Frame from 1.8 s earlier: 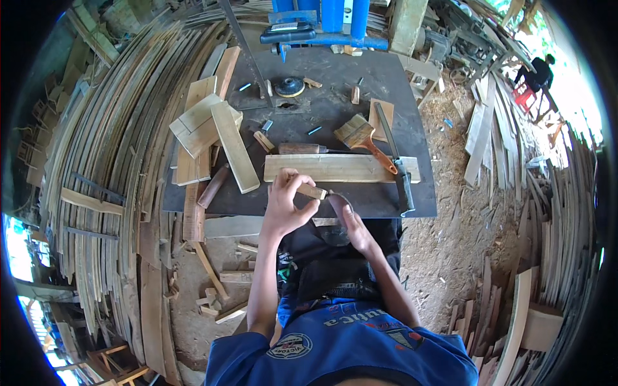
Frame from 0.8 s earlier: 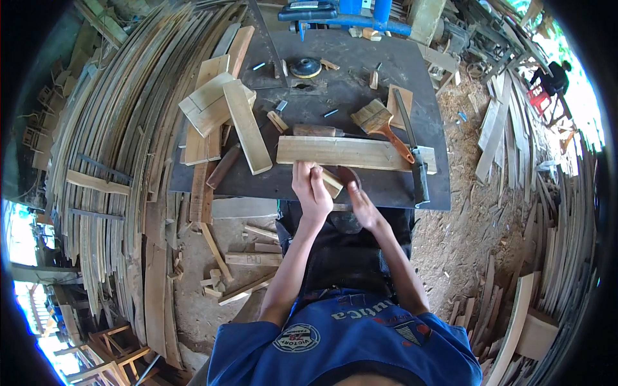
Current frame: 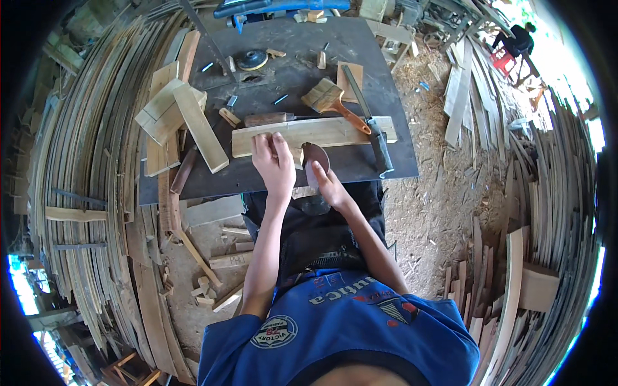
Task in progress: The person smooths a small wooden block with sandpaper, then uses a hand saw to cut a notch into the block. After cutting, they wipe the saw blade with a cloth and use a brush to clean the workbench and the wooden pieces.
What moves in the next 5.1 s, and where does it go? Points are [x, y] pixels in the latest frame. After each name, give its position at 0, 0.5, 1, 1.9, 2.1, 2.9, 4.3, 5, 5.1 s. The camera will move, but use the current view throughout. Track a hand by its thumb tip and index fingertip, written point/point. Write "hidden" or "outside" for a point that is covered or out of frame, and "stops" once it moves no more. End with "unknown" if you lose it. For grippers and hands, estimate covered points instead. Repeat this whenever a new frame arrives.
small rectangular wooden block: [294, 157] [290, 154] [305, 181] [318, 175] [318, 175] [338, 163] [290, 105] stops
round sandpaper disc: [315, 159] [310, 159] [321, 151] [342, 153] [343, 153] [367, 148] [313, 96] stops
wooden-handled chisel: [278, 119] [278, 119] [278, 119] [278, 116] [270, 111] [251, 120] stops
long pale wooden plank: [315, 134] [315, 134] [315, 134] [315, 134] [315, 134] [311, 134] [325, 140] [361, 120] [363, 108]
long metal saw blade: [360, 99] [360, 99] [360, 99] [360, 99] [360, 99] [360, 99] [349, 80] [376, 73] [380, 73]
gray cloth wrap: [380, 148] [380, 148] [380, 148] [380, 148] [380, 148] [380, 148] [362, 108] [384, 113] [387, 115]
left hand: [277, 135]/[275, 142] [287, 161]/[278, 142] [316, 189]/[304, 170] [281, 122]/[269, 112] [265, 121]/[255, 105] [292, 149]/[275, 122] [292, 188]/[279, 152] [366, 152]/[343, 123] [370, 141]/[347, 112]
right hand: [313, 161]/[307, 167] [306, 176]/[302, 143] [316, 161]/[314, 139] [347, 159]/[340, 157] [346, 160]/[339, 158] [377, 158]/[361, 151] [347, 119]/[366, 108] [373, 121]/[383, 116] [377, 121]/[388, 116]

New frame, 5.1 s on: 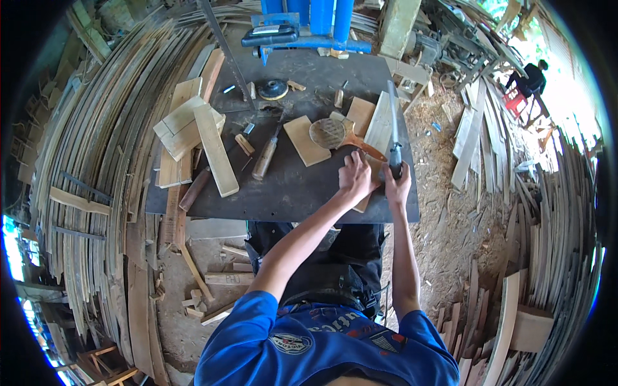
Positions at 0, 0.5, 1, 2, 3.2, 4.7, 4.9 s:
small rectangular wooden block: [306, 141] [306, 141] [306, 141] [315, 146] [291, 182] [319, 192] [319, 192]
long pale wooden plank: [375, 150] [376, 134] stops
long metal saw blade: [394, 118] [395, 114] [389, 118] [399, 123] [423, 150] [323, 149] [344, 150]
gray cloth wrap: [396, 160] [396, 155] [392, 160] [397, 168] [395, 200] [338, 259] [344, 246]
left hand: [377, 183]/[359, 153] [386, 158]/[363, 134] [292, 227]/[289, 216] [334, 127]/[308, 110] [288, 203]/[277, 171] [332, 234]/[351, 236] [348, 228]/[355, 227]
right hand: [386, 164]/[397, 160] [391, 159]/[401, 155] [393, 160]/[399, 157] [395, 167]/[400, 165] [388, 199]/[397, 191] [349, 238]/[333, 257] [357, 235]/[337, 250]

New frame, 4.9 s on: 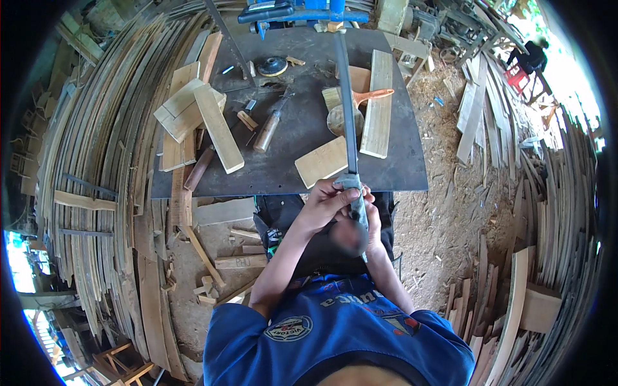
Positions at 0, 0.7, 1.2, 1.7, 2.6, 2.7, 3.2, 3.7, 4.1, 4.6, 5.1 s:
small rectangular wooden block: [324, 162] [324, 162] [324, 162] [324, 162] [332, 155] [331, 155] [331, 154] [331, 154] [330, 157] [330, 155] [322, 146]
long metal saw blade: [348, 116] [340, 121] [347, 137] [322, 159] [325, 167] [324, 168] [329, 172] [319, 149] [325, 158] [337, 118] [336, 115]
gray cloth wrap: [355, 207] [346, 218] [361, 193] [353, 210] [351, 211] [350, 210] [353, 215] [340, 188] [347, 201] [379, 175] [361, 198]
left hand: [356, 194]/[364, 193] [349, 191]/[357, 177] [329, 167]/[313, 147] [283, 165]/[281, 149] [317, 166]/[312, 152] [315, 167]/[313, 154] [312, 165]/[313, 154] [314, 165]/[311, 155] [316, 162]/[312, 154] [329, 168]/[308, 149] [320, 154]/[313, 139]
right hand: [367, 202]/[346, 218] [348, 211]/[336, 216] [356, 199]/[360, 191] [354, 219]/[358, 202] [355, 221]/[357, 206] [355, 222]/[357, 206] [357, 221]/[358, 205] [347, 205]/[353, 198] [352, 212]/[357, 206] [375, 181]/[378, 178] [361, 186]/[348, 189]

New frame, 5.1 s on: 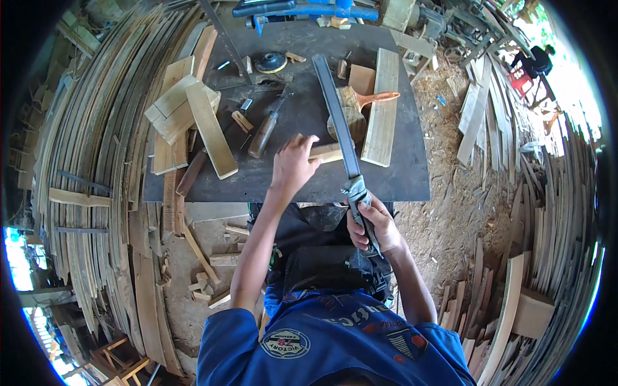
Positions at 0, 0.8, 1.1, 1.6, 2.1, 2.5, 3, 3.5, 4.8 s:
small rectangular wooden block: [323, 154] [327, 153] [327, 152] [329, 152] [328, 152] [330, 152] [323, 147] [326, 147] [319, 141]
long metal saw blade: [338, 122] [331, 117] [330, 126] [311, 119] [308, 118] [309, 115] [317, 143] [309, 117] [312, 123]
gray cloth wrap: [361, 212] [353, 211] [349, 206] [328, 169] [327, 169] [326, 164] [334, 195] [327, 167] [336, 190]
left hand: [320, 160]/[312, 143] [321, 163]/[313, 152] [322, 164]/[310, 151] [315, 160]/[311, 153] [315, 159]/[306, 153] [316, 161]/[308, 154] [317, 161]/[307, 149] [314, 156]/[306, 149] [296, 123]/[297, 142]
right hand: [362, 201]/[348, 202] [362, 196]/[338, 202] [349, 188]/[351, 190] [326, 180]/[334, 178] [326, 183]/[332, 178] [323, 180]/[332, 174] [331, 199]/[339, 194] [324, 177]/[332, 177] [333, 195]/[341, 198]

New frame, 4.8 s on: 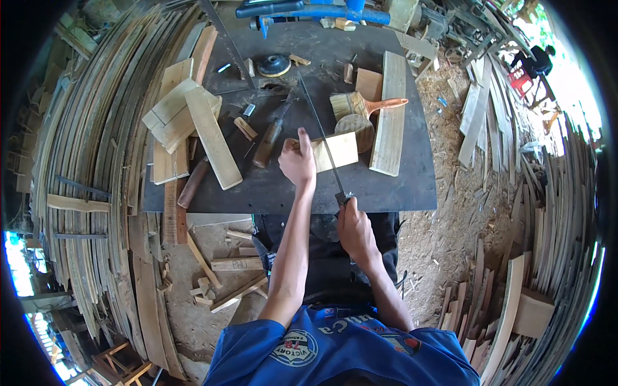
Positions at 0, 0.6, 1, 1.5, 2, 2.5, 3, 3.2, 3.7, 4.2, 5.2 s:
long metal saw blade: [322, 134] [320, 127] [332, 143] [319, 131] [320, 137] [320, 137] [320, 137] [320, 137] [320, 137] [320, 137] [309, 151]
gray cloth wrap: [343, 201] [342, 199] [355, 237] [368, 227] [355, 175] [328, 187] [319, 202] [326, 192] [427, 206] [370, 190] [378, 197]
left hand: [301, 130]/[302, 150] [305, 131]/[303, 144] [323, 147]/[324, 148] [333, 140]/[327, 152] [358, 197]/[350, 187] [310, 175]/[319, 164] [285, 178]/[292, 169] [313, 172]/[320, 156] [381, 218]/[395, 180] [329, 181]/[323, 171] [301, 165]/[291, 161]
right hand: [340, 206]/[348, 208] [340, 196]/[346, 199] [346, 209]/[339, 215] [368, 195]/[359, 200] [378, 161]/[351, 156] [380, 176]/[356, 169] [365, 187]/[371, 173] [377, 182]/[390, 168] [442, 205]/[442, 155] [427, 177]/[427, 165] [429, 192]/[430, 187]

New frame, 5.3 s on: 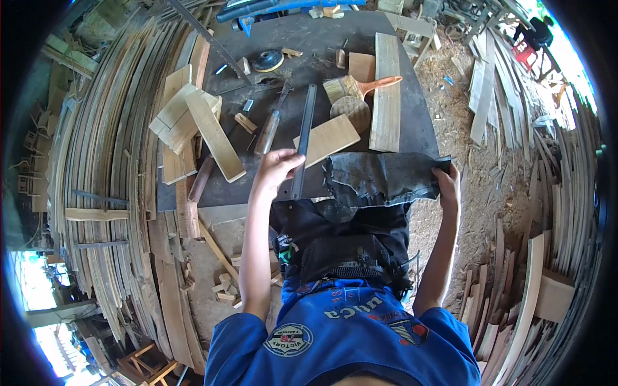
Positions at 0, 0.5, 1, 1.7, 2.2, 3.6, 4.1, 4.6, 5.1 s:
long metal saw blade: [304, 141] [332, 144] [333, 140] [309, 134] [303, 127] [496, 206] [466, 199] [376, 217] [414, 237]
gray cloth wrap: [383, 179] [387, 178] [390, 179] [380, 176] [356, 171] [331, 212] [329, 210] [318, 207] [305, 222]
left hand: [302, 158]/[300, 156] [339, 172]/[325, 171] [339, 173]/[328, 175] [318, 162]/[310, 166] [306, 148]/[299, 138] [335, 186]/[335, 166] [346, 198]/[344, 173] [331, 192]/[332, 178] [318, 219]/[328, 187]
right hand: [433, 169]/[434, 163] [432, 168]/[433, 160] [432, 164]/[432, 157] [442, 166]/[444, 149] [407, 166]/[411, 152] [367, 190]/[374, 164] [375, 179]/[374, 172] [382, 186]/[388, 184] [383, 190]/[387, 176]

